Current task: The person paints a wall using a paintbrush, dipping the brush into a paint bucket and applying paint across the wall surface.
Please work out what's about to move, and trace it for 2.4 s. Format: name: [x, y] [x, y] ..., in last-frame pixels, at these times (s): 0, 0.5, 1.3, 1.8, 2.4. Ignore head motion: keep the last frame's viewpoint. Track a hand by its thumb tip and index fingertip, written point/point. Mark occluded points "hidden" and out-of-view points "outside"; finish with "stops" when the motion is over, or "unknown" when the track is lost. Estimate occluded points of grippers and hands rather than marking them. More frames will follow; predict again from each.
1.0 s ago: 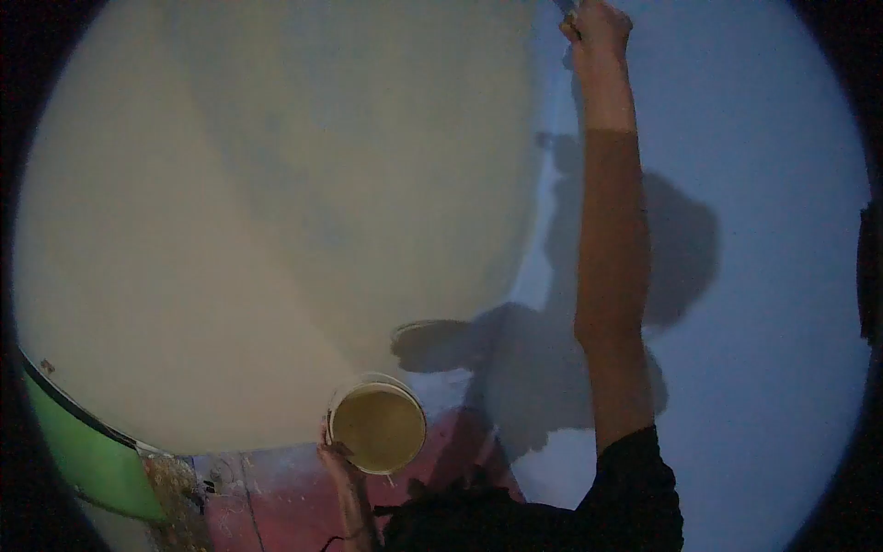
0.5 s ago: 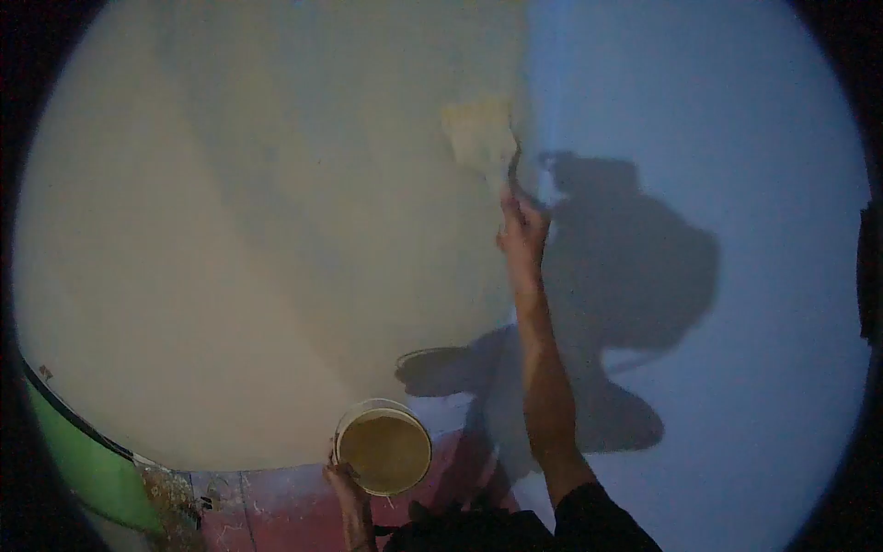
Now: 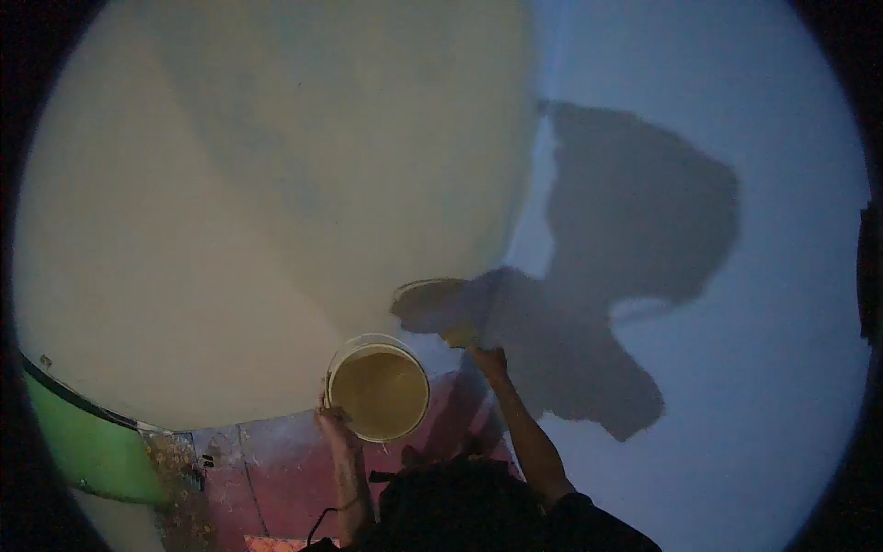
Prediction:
wide paintbrush: [462, 338] [480, 366] [461, 343] [458, 242] [456, 366]
left hand: [318, 403]/[330, 386] [332, 389]/[331, 374] [315, 390]/[322, 382] [322, 394]/[325, 388] [328, 394]/[331, 383]
right hand: [473, 349]/[481, 357] [487, 384]/[487, 391] [456, 351]/[467, 357] [458, 267]/[460, 279] [463, 379]/[469, 390]

